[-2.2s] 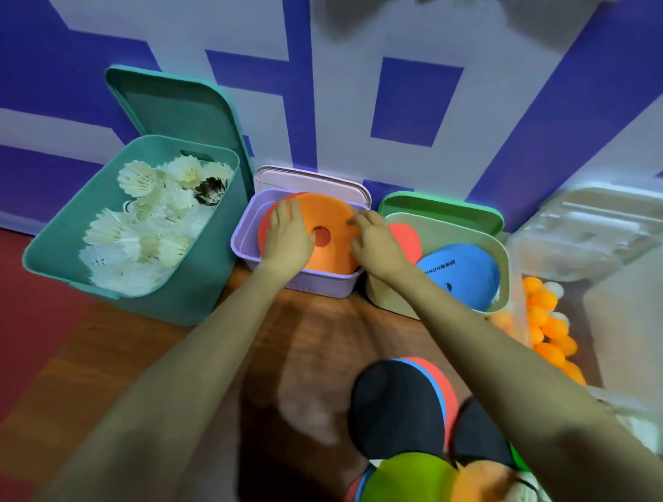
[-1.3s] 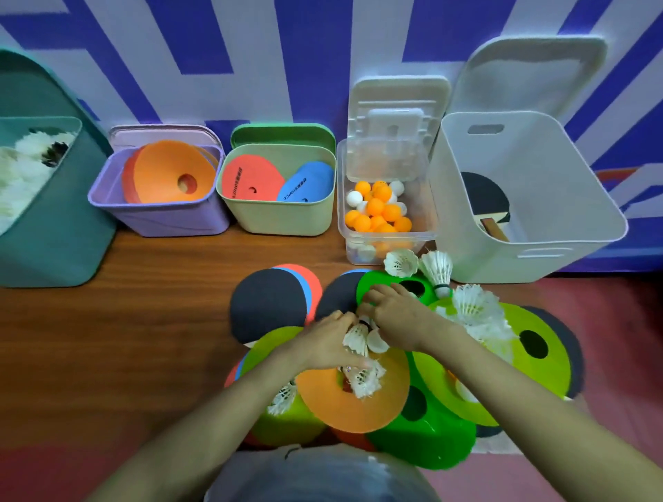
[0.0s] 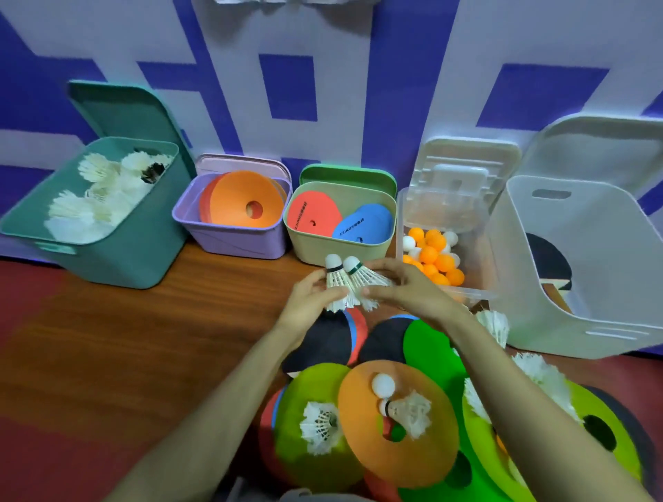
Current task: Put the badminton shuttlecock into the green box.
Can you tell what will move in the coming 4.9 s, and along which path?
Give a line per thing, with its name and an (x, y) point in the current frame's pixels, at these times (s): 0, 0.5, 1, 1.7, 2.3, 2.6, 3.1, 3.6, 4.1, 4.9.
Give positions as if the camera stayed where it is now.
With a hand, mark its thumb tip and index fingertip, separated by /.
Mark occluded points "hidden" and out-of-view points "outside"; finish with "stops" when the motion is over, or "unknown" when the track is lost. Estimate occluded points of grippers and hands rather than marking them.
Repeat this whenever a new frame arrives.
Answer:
white shuttlecock: (338, 283) (140, 158) (89, 173) hidden hidden hidden hidden hidden hidden hidden
white shuttlecock: (366, 279) (202, 157) (130, 150) hidden hidden hidden hidden hidden hidden hidden
white table tennis ball: (383, 385) (383, 385) (383, 385) (383, 385) (383, 385) (383, 385) (383, 385) (398, 384) (441, 252) hidden
white shuttlecock: (407, 412) (407, 412) (407, 412) (407, 412) (407, 412) (407, 412) (407, 412) (407, 412) (407, 412) (410, 382)
left hand: (348, 296)/(347, 281) (160, 163)/(154, 162) (95, 174)/(80, 169) (100, 186)/(85, 179) (140, 175)/(136, 170) (280, 221)/(279, 213) (398, 374)/(405, 358) (395, 393)/(408, 381) (431, 292)/(419, 279) (395, 361)/(409, 358)
right hand: (363, 291)/(364, 271) (197, 165)/(200, 147) (122, 152)/(135, 144) (114, 163)/(107, 143) (158, 164)/(156, 160) (305, 228)/(300, 219) (427, 362)/(426, 336) (428, 393)/(420, 377) (436, 265)/(440, 235) (461, 333)/(463, 311)

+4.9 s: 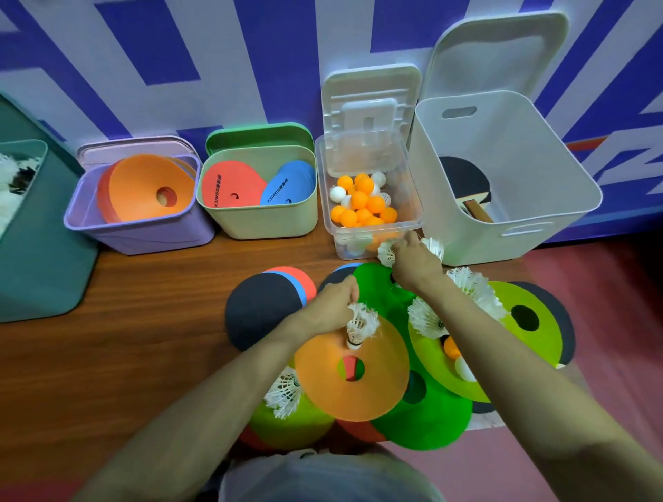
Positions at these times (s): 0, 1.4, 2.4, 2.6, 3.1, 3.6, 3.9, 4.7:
white shuttlecock: (360, 325) (42, 205) outside outside outside hidden hidden hidden
white shuttlecock: (388, 254) (93, 174) (3, 205) outside outside hidden hidden hidden
left hand: (343, 310)/(355, 304) (70, 216)/(37, 206) outside outside outside outside (141, 230)/(145, 230) (295, 351)/(289, 337)
right hand: (400, 266)/(398, 246) (106, 197)/(124, 185) (0, 217)/(41, 208) outside/(24, 203) (1, 211)/(8, 205) outside (158, 204)/(159, 200) (358, 308)/(354, 298)

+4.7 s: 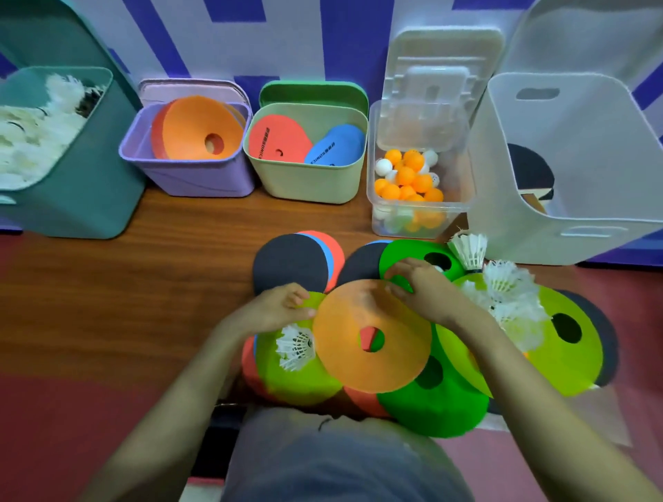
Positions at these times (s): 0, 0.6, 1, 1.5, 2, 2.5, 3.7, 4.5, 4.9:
white shuttlecock: (295, 347) (294, 342) (317, 272) (410, 272) (432, 277) (420, 252) outside (2, 127) outside
bunch of white shuttlecocks: (514, 302) (514, 302) (514, 302) (528, 295) (505, 303) (493, 246) (45, 52) (9, 81) outside
left hand: (315, 313)/(311, 298) (291, 321)/(291, 319) (300, 253)/(303, 254) (395, 252)/(395, 256) (421, 256)/(418, 260) (405, 233)/(404, 233) outside (14, 117)/outside outside
right hand: (386, 283)/(383, 272) (373, 301)/(371, 294) (378, 302)/(376, 293) (455, 282)/(460, 255) (512, 276)/(508, 258) (517, 208)/(503, 199) (84, 32)/(69, 24) (47, 72)/(30, 62) (31, 85)/(13, 76)

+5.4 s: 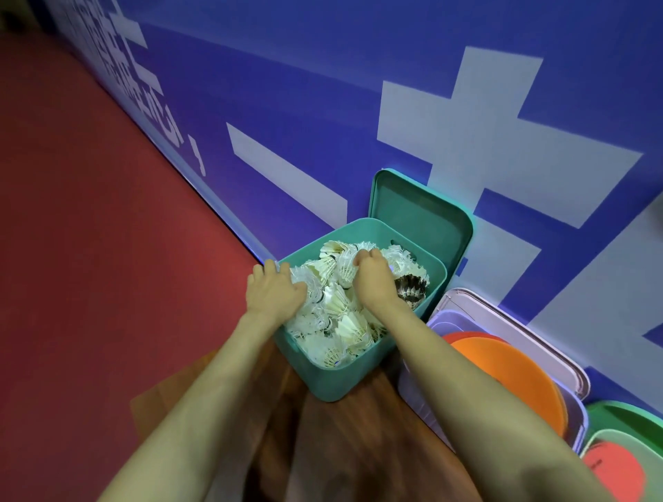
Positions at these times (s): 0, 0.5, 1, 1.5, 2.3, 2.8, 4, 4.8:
white shuttlecock: (306, 285) (317, 295) hidden hidden hidden hidden hidden hidden
left hand: (296, 280)/(283, 272) (322, 300)/(300, 278) (336, 306)/(340, 294) (313, 297)/(339, 268) (485, 416)/(501, 387) outside unknown
right hand: (372, 275)/(358, 261) (365, 285)/(357, 278) (351, 254)/(359, 278) (345, 276)/(345, 268) (585, 481)/(568, 447) unknown

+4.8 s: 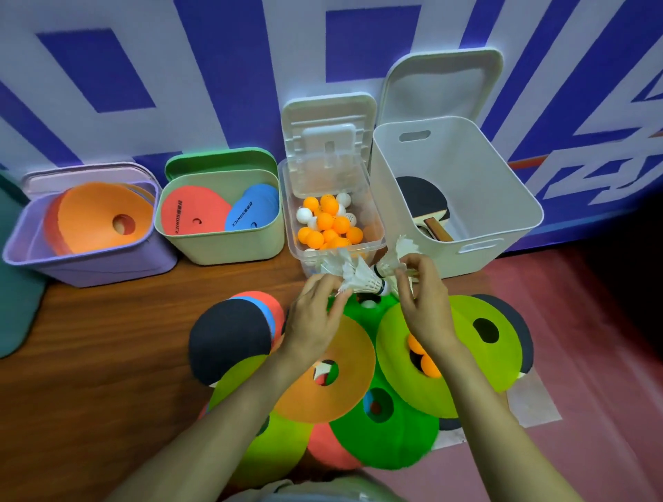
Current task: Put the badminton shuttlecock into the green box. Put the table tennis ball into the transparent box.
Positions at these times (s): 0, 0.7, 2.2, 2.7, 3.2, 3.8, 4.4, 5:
white shuttlecock: (358, 277) outside outside outside hidden hidden hidden hidden
white shuttlecock: (400, 257) outside outside outside outside hidden hidden hidden
orange table tennis ball: (416, 343) (416, 343) (416, 343) (416, 343) (416, 343) (416, 343) (416, 343) (431, 339)
left hand: (347, 287)/(340, 291) outside outside outside outside outside (317, 260)/(316, 256) (424, 355)/(425, 323)
right hand: (398, 269)/(398, 261) (17, 228)/outside outside outside outside outside (357, 249)/(351, 242) (441, 347)/(429, 320)

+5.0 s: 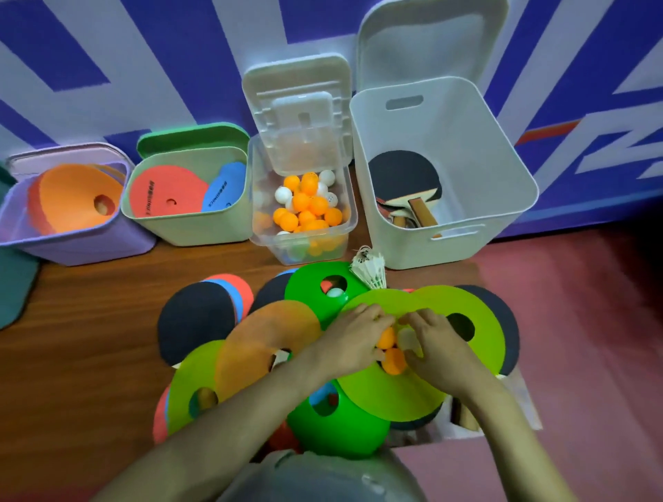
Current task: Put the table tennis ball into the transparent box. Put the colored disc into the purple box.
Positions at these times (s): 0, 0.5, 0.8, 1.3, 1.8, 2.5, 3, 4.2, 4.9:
orange table tennis ball: (385, 337) (377, 322) (285, 214) hidden hidden hidden hidden hidden hidden
white table tennis ball: (407, 337) (402, 326) (348, 260) (309, 203) (320, 217) (320, 217) (320, 217) hidden hidden
orange table tennis ball: (394, 361) (394, 361) (394, 361) (394, 361) (389, 355) (287, 221) hidden hidden hidden
orange disc: (269, 352) (269, 352) (269, 352) (269, 352) (269, 352) (269, 354) (273, 351) (38, 202) (48, 192)
yellow-green disc: (392, 358) (392, 358) (392, 358) (392, 358) (392, 358) (392, 358) (385, 353) (23, 146) hidden
left hand: (384, 352)/(390, 317) (377, 326)/(386, 298) (296, 222)/(290, 196) (287, 237)/(288, 212) (336, 323)/(334, 310) (250, 327)/(253, 308) (244, 332)/(239, 313) outside (29, 194)/(21, 180)
right hand: (403, 345)/(395, 314) (404, 340)/(401, 311) (346, 273)/(348, 246) (315, 207)/(319, 187) (388, 364)/(381, 336) (292, 233)/(290, 206) (345, 304)/(331, 306) (63, 105)/(62, 104) (59, 172)/(73, 160)

